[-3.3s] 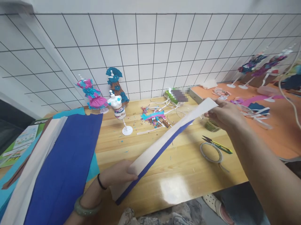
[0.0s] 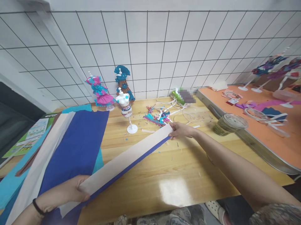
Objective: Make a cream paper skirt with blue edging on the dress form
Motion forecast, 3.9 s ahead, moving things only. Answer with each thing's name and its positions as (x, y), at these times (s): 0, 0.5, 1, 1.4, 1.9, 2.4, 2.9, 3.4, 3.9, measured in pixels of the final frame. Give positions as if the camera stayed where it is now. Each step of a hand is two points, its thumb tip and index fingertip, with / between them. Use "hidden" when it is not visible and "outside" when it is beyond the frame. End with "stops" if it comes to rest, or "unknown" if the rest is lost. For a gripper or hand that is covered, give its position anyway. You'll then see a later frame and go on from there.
cream paper strip with blue edging: (126, 162) (126, 161) (124, 163) (115, 163) stops
right hand: (169, 137)/(166, 132) (171, 138)/(166, 132) (177, 147)/(175, 141) (164, 158)/(162, 157) (164, 157)/(162, 157) (166, 158)/(164, 158) (166, 162)/(160, 157) (168, 162)/(161, 157) (175, 161)/(168, 153)

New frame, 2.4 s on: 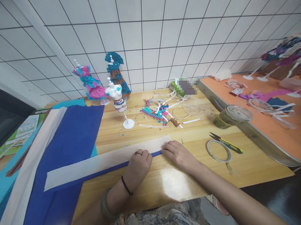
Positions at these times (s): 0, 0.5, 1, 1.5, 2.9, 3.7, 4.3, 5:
left hand: (147, 159)/(148, 160) (148, 162)/(151, 157) (149, 162)/(152, 156) (150, 163)/(152, 156) (149, 162)/(153, 156) (149, 162)/(152, 157) (150, 161)/(153, 157) (167, 172)/(167, 156)
right hand: (164, 154)/(162, 154) (164, 158)/(158, 152) (165, 158)/(159, 152) (173, 156)/(166, 149) (179, 157)/(172, 151) (159, 168)/(152, 158) (173, 163)/(168, 152) (175, 161)/(171, 148)

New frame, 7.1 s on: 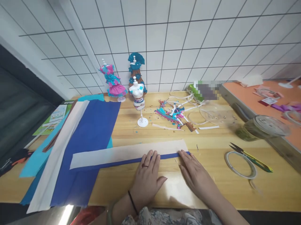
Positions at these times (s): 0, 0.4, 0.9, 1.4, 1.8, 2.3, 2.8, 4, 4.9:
cream paper strip with blue edging: (129, 154) (131, 154) (133, 156) (136, 155) (140, 154) (138, 158) (145, 149) (177, 127) (155, 122)
left hand: (166, 179)/(161, 156) (139, 178)/(132, 159) (109, 176)/(98, 162) (95, 160)/(93, 148) (104, 154)/(98, 157) (95, 162)/(88, 166) (100, 160)/(98, 164) (132, 169)/(130, 173) (162, 172)/(156, 165)
right hand: (181, 167)/(179, 152) (181, 168)/(179, 153) (182, 170)/(179, 154) (182, 147)/(179, 141) (180, 146)/(179, 146) (186, 151)/(186, 154) (199, 138)/(197, 140) (251, 81)/(250, 86) (175, 70)/(174, 71)

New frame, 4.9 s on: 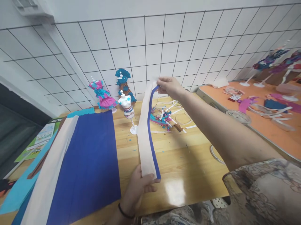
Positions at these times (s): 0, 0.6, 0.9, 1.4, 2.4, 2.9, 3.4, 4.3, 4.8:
cream paper strip with blue edging: (145, 128) (152, 147) (154, 146) (155, 142) (159, 139) (158, 139) stops
yellow and black thread snips: (229, 146) (229, 146) (229, 146) (229, 146) (234, 144) (204, 171) (196, 169) (190, 167) (190, 166)
left hand: (157, 174)/(152, 169) (171, 177)/(170, 171) (177, 175)/(179, 171) (180, 164)/(179, 161) (188, 163)/(182, 154) (183, 159)/(179, 152) (181, 157)/(177, 150) stops
right hand: (156, 82)/(155, 82) (166, 150)/(167, 154) (174, 165)/(177, 175) (181, 169)/(184, 174) (236, 151)/(234, 145) (206, 172)/(197, 176) (201, 172)/(197, 185) (192, 165)/(191, 179) (191, 164)/(193, 179)

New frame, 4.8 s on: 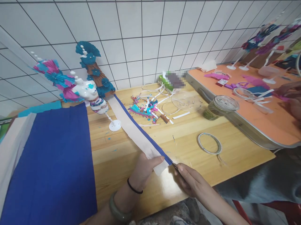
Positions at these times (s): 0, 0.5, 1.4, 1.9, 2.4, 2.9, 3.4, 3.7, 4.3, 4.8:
yellow and black thread snips: (175, 167) (175, 166) (174, 164) (172, 163) (172, 163) (174, 165) (171, 161) stops
right hand: (177, 164)/(179, 179) (177, 164)/(178, 179) (175, 162)/(176, 176) (174, 161)/(177, 177) (173, 161)/(176, 175) (175, 161)/(175, 175) (172, 159)/(178, 175) (171, 158)/(176, 174) stops

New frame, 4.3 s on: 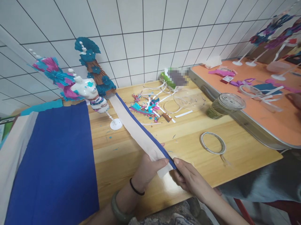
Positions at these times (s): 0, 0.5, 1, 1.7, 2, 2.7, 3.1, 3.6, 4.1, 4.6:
cream paper strip with blue edging: (140, 136) (140, 136) (140, 136) (143, 137) (144, 137) (145, 138) (146, 138) (146, 138) (147, 140) (148, 141)
yellow and black thread snips: (172, 161) (172, 161) (172, 161) (182, 164) (182, 167) (182, 156) (184, 156) (183, 161) (177, 166) (174, 163)
right hand: (174, 158)/(179, 174) (173, 159)/(178, 174) (174, 158)/(178, 174) (171, 166)/(175, 172) (172, 169)/(180, 178) (180, 159)/(173, 169) (174, 157)/(176, 165) (186, 165)/(178, 162) (181, 165)/(185, 181) (175, 161)/(177, 180)

